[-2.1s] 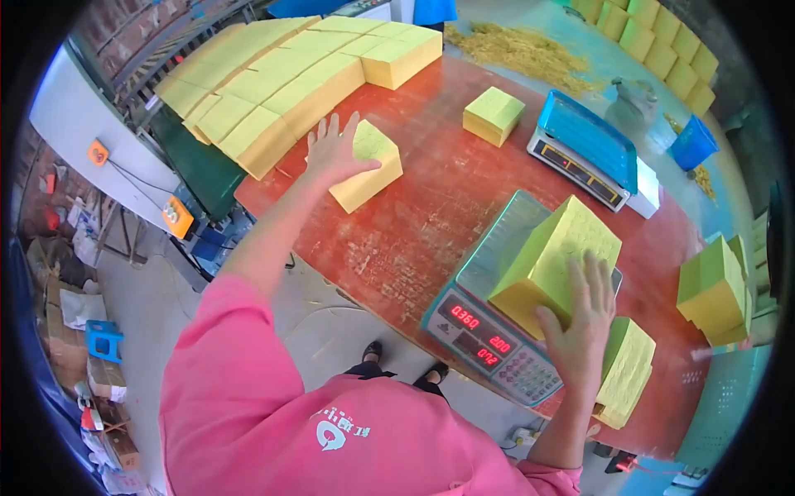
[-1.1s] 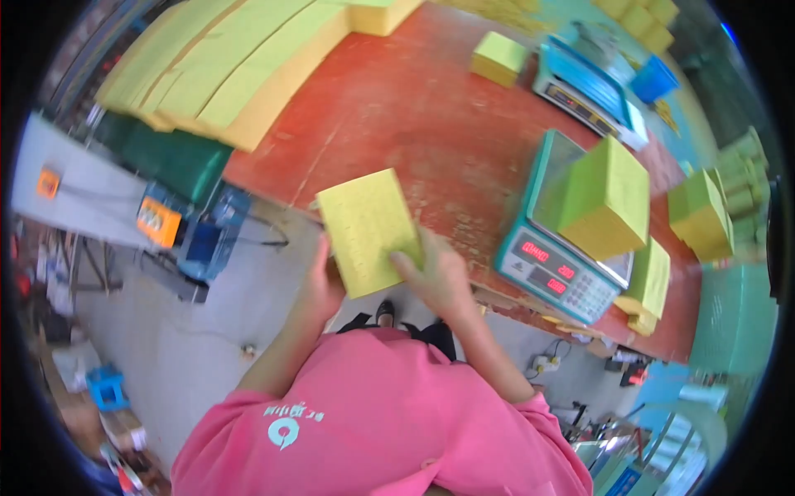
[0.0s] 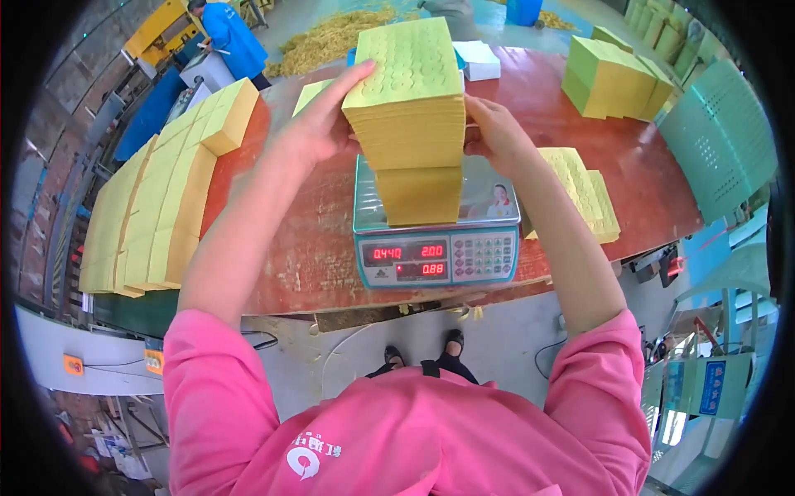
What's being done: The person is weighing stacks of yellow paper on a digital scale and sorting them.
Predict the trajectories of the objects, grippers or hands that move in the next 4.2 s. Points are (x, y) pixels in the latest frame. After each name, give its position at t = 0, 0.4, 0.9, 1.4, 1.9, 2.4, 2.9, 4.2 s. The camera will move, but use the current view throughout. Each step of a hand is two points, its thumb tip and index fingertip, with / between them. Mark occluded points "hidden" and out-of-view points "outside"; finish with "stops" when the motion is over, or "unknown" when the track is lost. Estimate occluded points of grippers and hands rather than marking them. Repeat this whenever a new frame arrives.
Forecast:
thick yellow paper stack: (407, 97) (408, 110) (402, 114) (416, 106) stops
thin bunch of yellow paper sheets: (602, 211) (602, 211) (602, 211) (602, 211) (602, 211) (602, 211) (602, 211) (636, 231)
left hand: (376, 58)/(391, 81) (371, 75)/(386, 95) (374, 124)/(387, 122) (326, 150)/(339, 144) (330, 344)/(342, 344) (342, 336)/(355, 337) (503, 330)/(505, 325) (628, 269)/(643, 255)
right hand: (461, 93)/(447, 110) (460, 106)/(446, 120) (470, 118)/(459, 113) (489, 139)/(472, 131) (486, 339)/(475, 335) (470, 362)/(461, 356) (487, 337)/(476, 333) (636, 242)/(626, 237)

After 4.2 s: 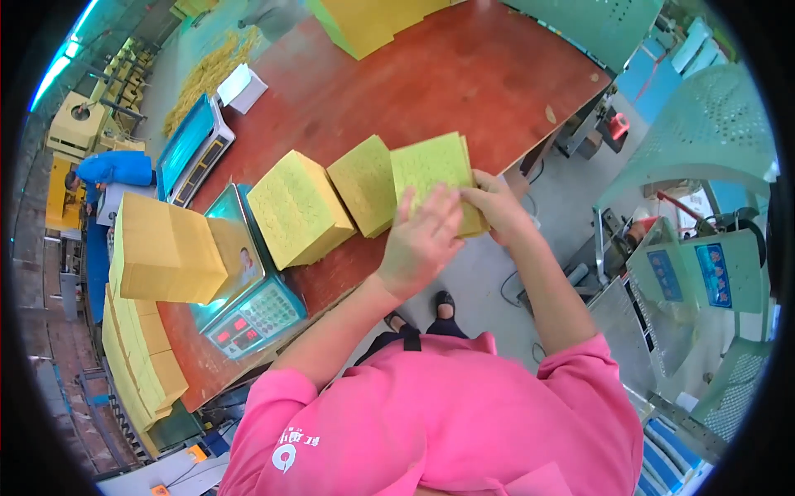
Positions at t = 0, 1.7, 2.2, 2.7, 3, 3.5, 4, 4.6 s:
thin bunch of yellow paper sheets: (435, 184) (179, 231) (123, 220) (132, 217) (136, 214) (132, 226) hidden hidden
left hand: (451, 237)/(458, 212) (156, 269)/(167, 259) (107, 239)/(115, 239) (119, 236)/(124, 239) (120, 236)/(126, 237) (124, 269)/(130, 262) (193, 358)/(194, 357) (172, 339)/(178, 334)
right hand: (458, 188)/(448, 184) (208, 210)/(207, 184) (117, 209)/(121, 199) (129, 202)/(133, 194) (132, 196)/(136, 182) (139, 200)/(138, 186) (287, 268)/(280, 255) (280, 271)/(274, 261)

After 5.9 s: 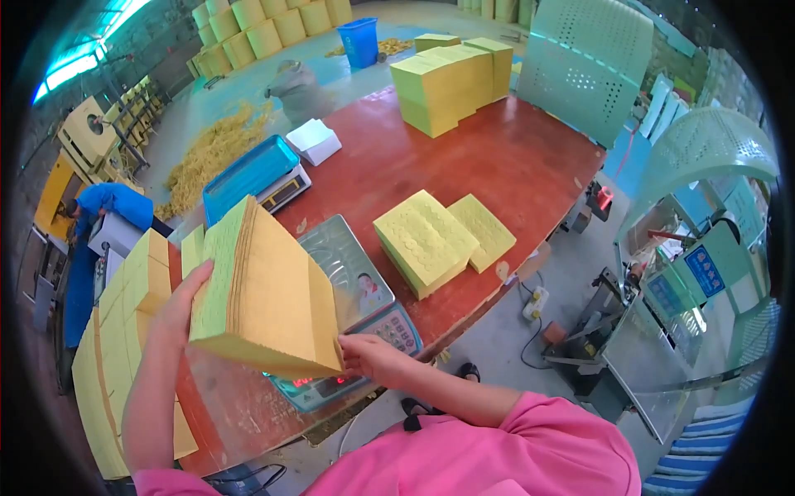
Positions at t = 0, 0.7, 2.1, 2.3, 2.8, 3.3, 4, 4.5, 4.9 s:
thick yellow paper stack: (313, 322) (405, 142) (405, 126) stops
thick yellow paper stack: (258, 294) (356, 135) (397, 94) stops
thin bunch of yellow paper sheets: (221, 273) (326, 112) (384, 71) stops
thick yellow paper stack: (152, 285) (152, 285) (152, 285) (152, 285) (152, 285) (152, 285) (152, 285) (161, 286) (171, 286)
left hand: (202, 264)/(224, 267) (305, 123)/(320, 129) (379, 81)/(372, 100) (402, 107)/(384, 116) (195, 292)/(197, 297) (165, 372)/(174, 372) (134, 293)/(134, 291) (149, 234)/(143, 230) (156, 235)/(152, 237)
right hand: (342, 337)/(329, 349) (420, 143)/(407, 156) (429, 155)/(426, 147) (449, 145)/(442, 143) (398, 211)/(382, 215) (235, 411)/(228, 409) (175, 344)/(161, 328) (159, 299)/(146, 294) (164, 298)/(153, 293)

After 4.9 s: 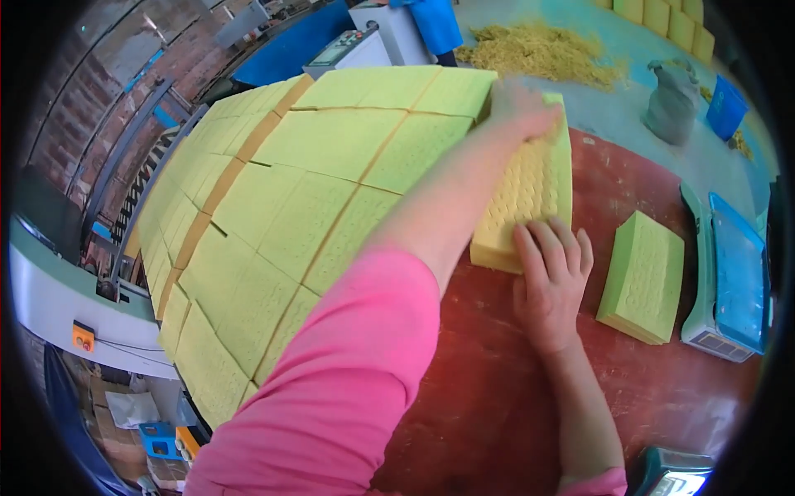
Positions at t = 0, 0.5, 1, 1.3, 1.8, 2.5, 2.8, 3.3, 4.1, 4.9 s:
thick yellow paper stack: (522, 217) (509, 414) outside outside outside outside hidden hidden hidden hidden
thick yellow paper stack: (532, 128) (564, 294) (508, 451) (492, 474) outside outside outside outside outside outside
left hand: (556, 110)/(532, 96) (599, 282)/(573, 230) (538, 454)/(518, 411) (525, 474)/(502, 434) outside outside unknown
right hand: (529, 265)/(521, 234) (487, 478)/(494, 462) outside outside outside unknown

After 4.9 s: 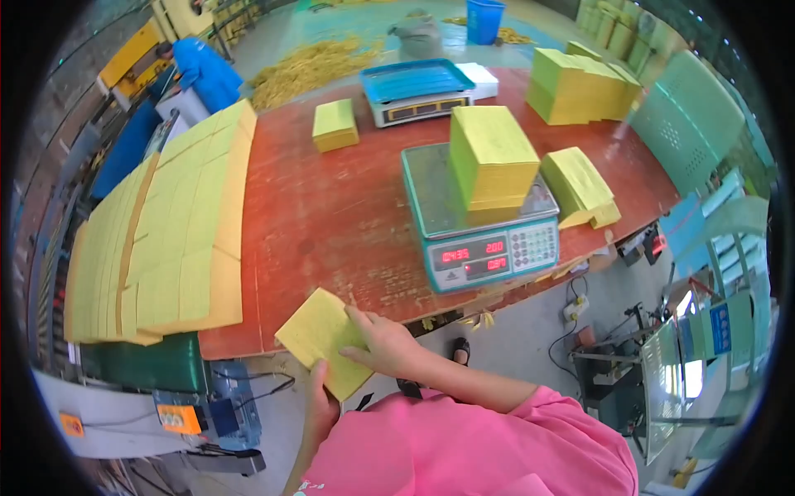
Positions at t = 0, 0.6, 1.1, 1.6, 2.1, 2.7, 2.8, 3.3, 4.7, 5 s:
thick yellow paper stack: (329, 341) (458, 172) (499, 107) (499, 110) stops
thin bunch of yellow paper sheets: (606, 215) (606, 215) (606, 215) (606, 215) (606, 215) (606, 215) (606, 215) (606, 215) (606, 215) (599, 199)
left hand: (318, 362)/(327, 347) (407, 226)/(407, 189) (482, 79)/(474, 96) (483, 77)/(471, 97) (465, 118)/(448, 117) (388, 169)/(392, 162) (358, 217)/(368, 212) (359, 305)/(368, 305) (609, 233)/(614, 217) (598, 225)/(601, 212)
right hand: (348, 347)/(358, 306) (521, 190)/(498, 178) (530, 120)/(514, 123) (528, 125)/(513, 129) (535, 128)/(519, 125) (554, 152)/(535, 146) (575, 187)/(558, 178) (564, 271)/(554, 261) (625, 293)/(619, 288) (639, 276)/(633, 272)

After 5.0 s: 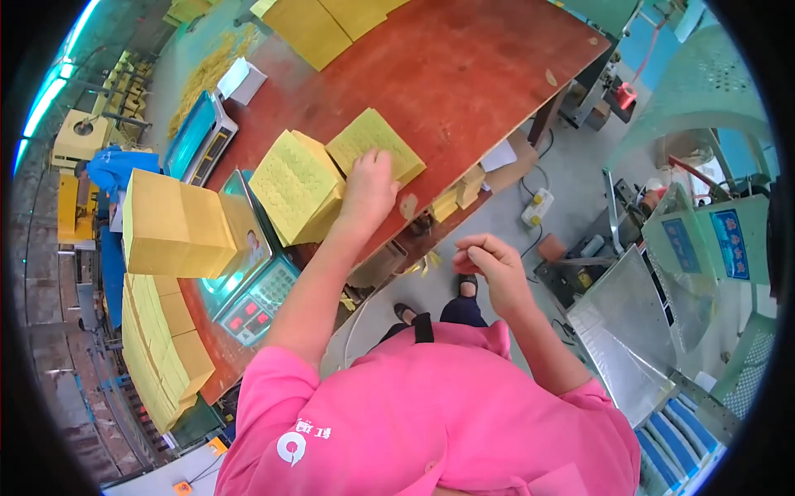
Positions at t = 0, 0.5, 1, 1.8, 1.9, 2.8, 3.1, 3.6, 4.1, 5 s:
thin bunch of yellow paper sheets: (376, 148) (409, 181) (372, 261) (225, 346) (224, 346) (113, 212) (135, 197) (141, 198) (141, 200) hidden
left hand: (394, 183)/(386, 166) (415, 226)/(415, 219) (347, 299)/(345, 289) (228, 359)/(224, 354) (228, 358)/(224, 352) (103, 241)/(113, 240) (125, 219)/(132, 223) (129, 217)/(134, 224) (126, 226)/(131, 222) (240, 345)/(244, 345)
right hand: (473, 250)/(459, 245) (458, 206)/(448, 200) (413, 271)/(400, 251) (242, 340)/(234, 332) (241, 340)/(232, 332) (108, 208)/(112, 185) (131, 193)/(138, 170) (141, 193)/(144, 166) (140, 189)/(146, 167) (309, 294)/(301, 288)

